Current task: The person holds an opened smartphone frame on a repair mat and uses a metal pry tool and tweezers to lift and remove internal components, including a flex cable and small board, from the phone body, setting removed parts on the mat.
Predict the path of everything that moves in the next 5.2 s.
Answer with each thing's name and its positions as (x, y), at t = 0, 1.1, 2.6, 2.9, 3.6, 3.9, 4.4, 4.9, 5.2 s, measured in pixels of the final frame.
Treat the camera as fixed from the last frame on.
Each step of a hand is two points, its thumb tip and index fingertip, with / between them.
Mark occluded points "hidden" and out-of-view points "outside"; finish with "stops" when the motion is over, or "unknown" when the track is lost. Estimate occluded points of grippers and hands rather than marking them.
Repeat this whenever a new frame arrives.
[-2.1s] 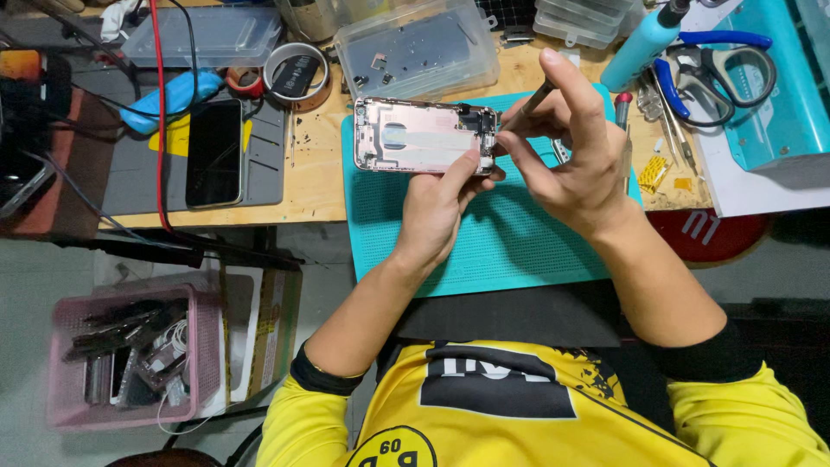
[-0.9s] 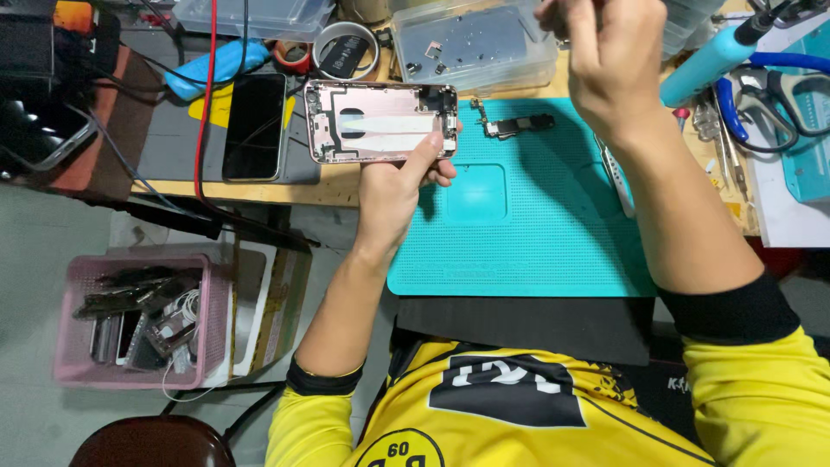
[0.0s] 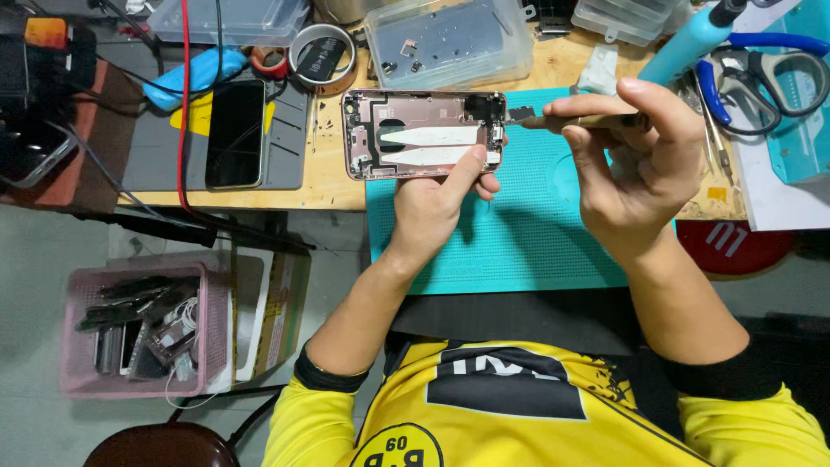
rose-gold opened smartphone frame: (423, 134) (452, 158) (454, 135) (453, 135) (451, 132) (452, 133) (452, 132) (456, 132) (448, 130)
brass precision screwdriver: (584, 122) (544, 133) (577, 96) (573, 95) (580, 91) (579, 87) (582, 84) (583, 82) (570, 84)
left hand: (479, 152)/(492, 152) (465, 141)/(474, 100) (498, 158)/(508, 165) (499, 155)/(509, 163) (497, 154)/(507, 158) (498, 154)/(509, 160) (498, 151)/(507, 161) (500, 152)/(513, 163) (492, 151)/(505, 160)
right hand: (569, 129)/(629, 88) (528, 130)/(525, 129) (547, 114)/(573, 40) (542, 110)/(577, 35) (541, 115)/(596, 37) (542, 117)/(593, 34) (539, 117)/(607, 27) (539, 120)/(603, 26) (532, 121)/(599, 28)

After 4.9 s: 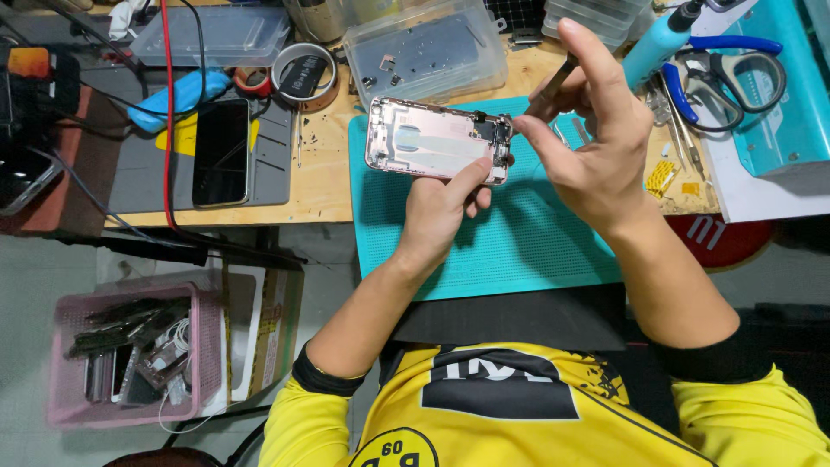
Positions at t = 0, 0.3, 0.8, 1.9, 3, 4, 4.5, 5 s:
rose-gold opened smartphone frame: (438, 141) (431, 140) (384, 144) (393, 140) (423, 163) (428, 151) (466, 147) (480, 136)
brass precision screwdriver: (551, 88) (540, 90) (543, 77) (556, 127) (552, 137) (553, 157) stops
left hand: (483, 158)/(495, 169) (474, 158)/(488, 166) (429, 154)/(444, 163) (433, 150)/(461, 149) (470, 173)/(487, 182) (468, 176)/(479, 174) (473, 183)/(473, 171) (481, 171)/(464, 175)
right hand: (517, 125)/(569, 35) (511, 127)/(565, 37) (511, 103)/(548, 43) (548, 142)/(565, 136) (546, 143)/(562, 138) (615, 110)/(623, 105) (585, 155)/(591, 140) (596, 143)/(598, 133)

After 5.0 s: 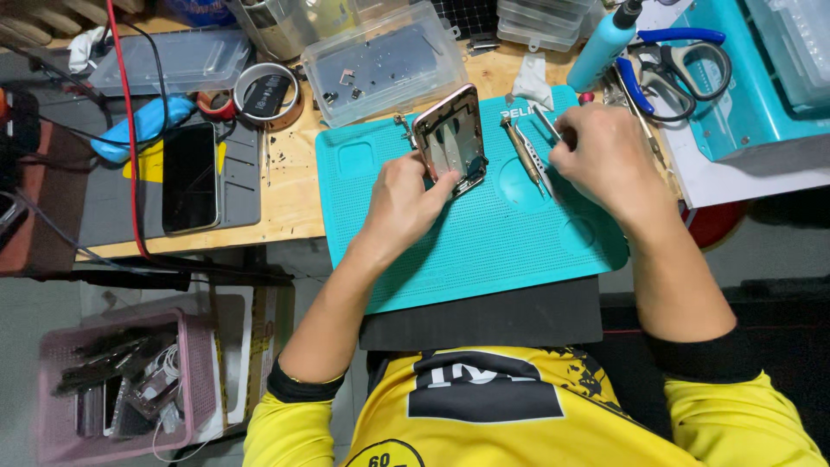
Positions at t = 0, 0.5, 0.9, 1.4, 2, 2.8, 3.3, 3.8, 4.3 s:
rose-gold opened smartphone frame: (450, 140) (454, 121) (460, 120) (470, 129) (486, 141) (480, 151) (479, 144) (472, 144) (458, 132)
flat metal pry tool: (550, 127) (592, 86) (604, 79) (612, 106) (564, 125) (538, 130) (537, 122) (523, 124) (495, 96)
left hand: (454, 174)/(438, 179) (464, 159)/(472, 156) (458, 155)/(475, 154) (464, 164)/(477, 163) (466, 170)/(487, 156) (460, 175)/(481, 168) (454, 171)/(475, 163) (457, 163)/(480, 161) (455, 153)/(472, 154)
right hand: (564, 139)/(565, 128) (576, 104)/(598, 74) (578, 98)/(585, 92) (581, 121)/(569, 115) (540, 149)/(541, 138) (519, 150)/(516, 145) (514, 151)/(520, 138) (504, 144)/(513, 128) (577, 46)/(635, 0)

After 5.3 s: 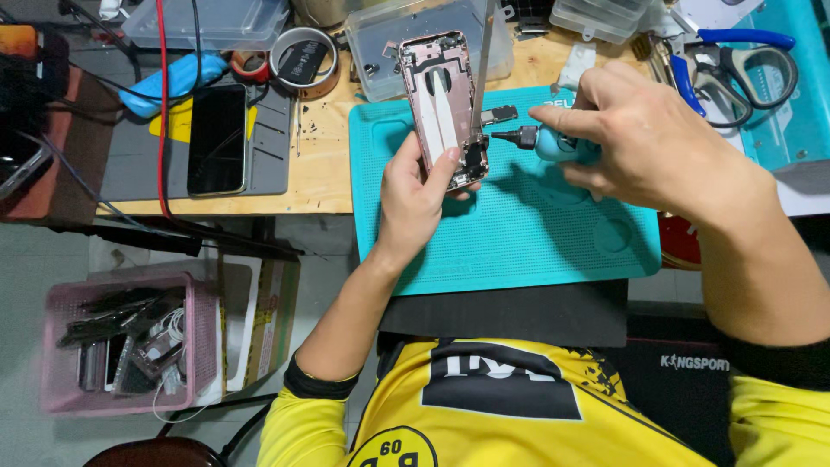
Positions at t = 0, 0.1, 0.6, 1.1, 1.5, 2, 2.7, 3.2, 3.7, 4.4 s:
rose-gold opened smartphone frame: (444, 112) (446, 113) (450, 114) (457, 118) (474, 119) (479, 120) (503, 125) (511, 127) (514, 130) (514, 141)
flat metal pry tool: (484, 67) (485, 67) (490, 69) (497, 76) (515, 78) (520, 79) (556, 93) (576, 109) (574, 110) (560, 120)
teal squeeze bottle with black nozzle: (560, 143) (562, 143) (565, 141) (570, 146) (643, 84) (650, 39) stops
left hand: (453, 149)/(462, 135) (454, 150)/(463, 135) (458, 151)/(467, 137) (464, 153)/(474, 137) (481, 153)/(490, 141) (485, 156)/(494, 146) (490, 158)/(504, 150) (482, 147)/(504, 151) (484, 154)/(504, 158) (488, 159)/(502, 163)
right hand: (573, 177)/(539, 115) (576, 175)/(539, 116) (585, 173)/(542, 116) (590, 173)/(546, 121) (622, 102)/(647, 50) (619, 30)/outside (549, 99)/(554, 98) (567, 118)/(567, 107) (562, 119)/(563, 107) (552, 128)/(551, 120)

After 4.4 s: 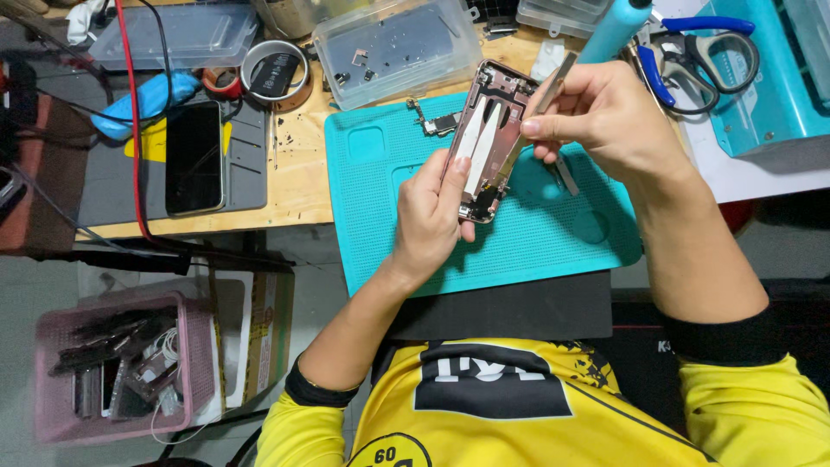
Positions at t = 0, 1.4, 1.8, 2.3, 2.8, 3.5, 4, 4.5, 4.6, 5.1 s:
rose-gold opened smartphone frame: (490, 140) (484, 144) (490, 144) (480, 126) (478, 133) (479, 133) (478, 130) (470, 122) (470, 118) (458, 108)
flat metal pry tool: (534, 117) (527, 119) (528, 124) (536, 114) (524, 117) (519, 121) (529, 116) (515, 117) (517, 113) (527, 102)
left hand: (466, 160)/(481, 162) (461, 155)/(472, 174) (462, 154)/(471, 166) (448, 146)/(460, 154) (447, 149)/(458, 157) (446, 147)/(451, 153) (449, 149)/(457, 156) (437, 138)/(445, 147) (439, 140)/(448, 149) (431, 137)/(442, 142)
right hand: (528, 125)/(526, 116) (522, 130)/(516, 121) (520, 131)/(517, 126) (529, 120)/(528, 113) (516, 123)/(514, 115) (508, 129)/(505, 125) (517, 128)/(514, 122) (503, 131)/(501, 127) (504, 126)/(502, 124) (519, 109)/(517, 106)

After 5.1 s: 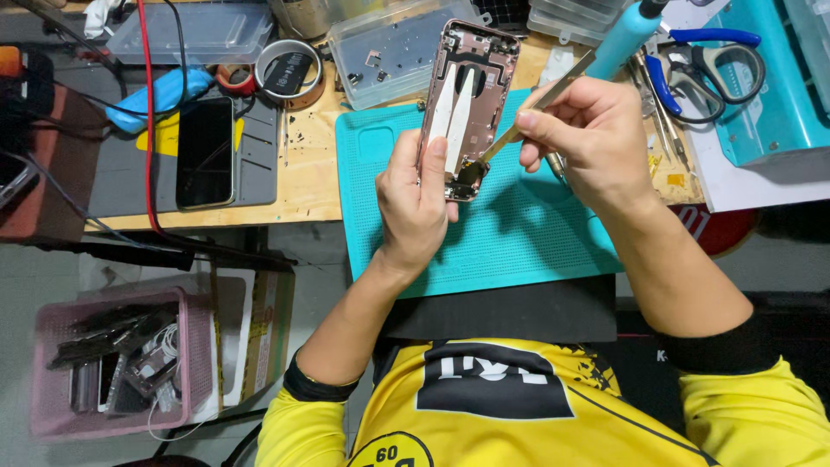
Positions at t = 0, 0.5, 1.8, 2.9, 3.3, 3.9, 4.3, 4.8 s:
flat metal pry tool: (536, 106) (530, 114) (544, 112) (535, 117) (533, 121) (533, 120) (534, 120) (555, 114)
right hand: (528, 113)/(526, 111) (520, 121)/(522, 121) (532, 122)/(529, 117) (527, 123)/(524, 125) (524, 124)/(520, 127) (522, 126)/(518, 126) (521, 129)/(520, 125) (538, 124)/(536, 118)

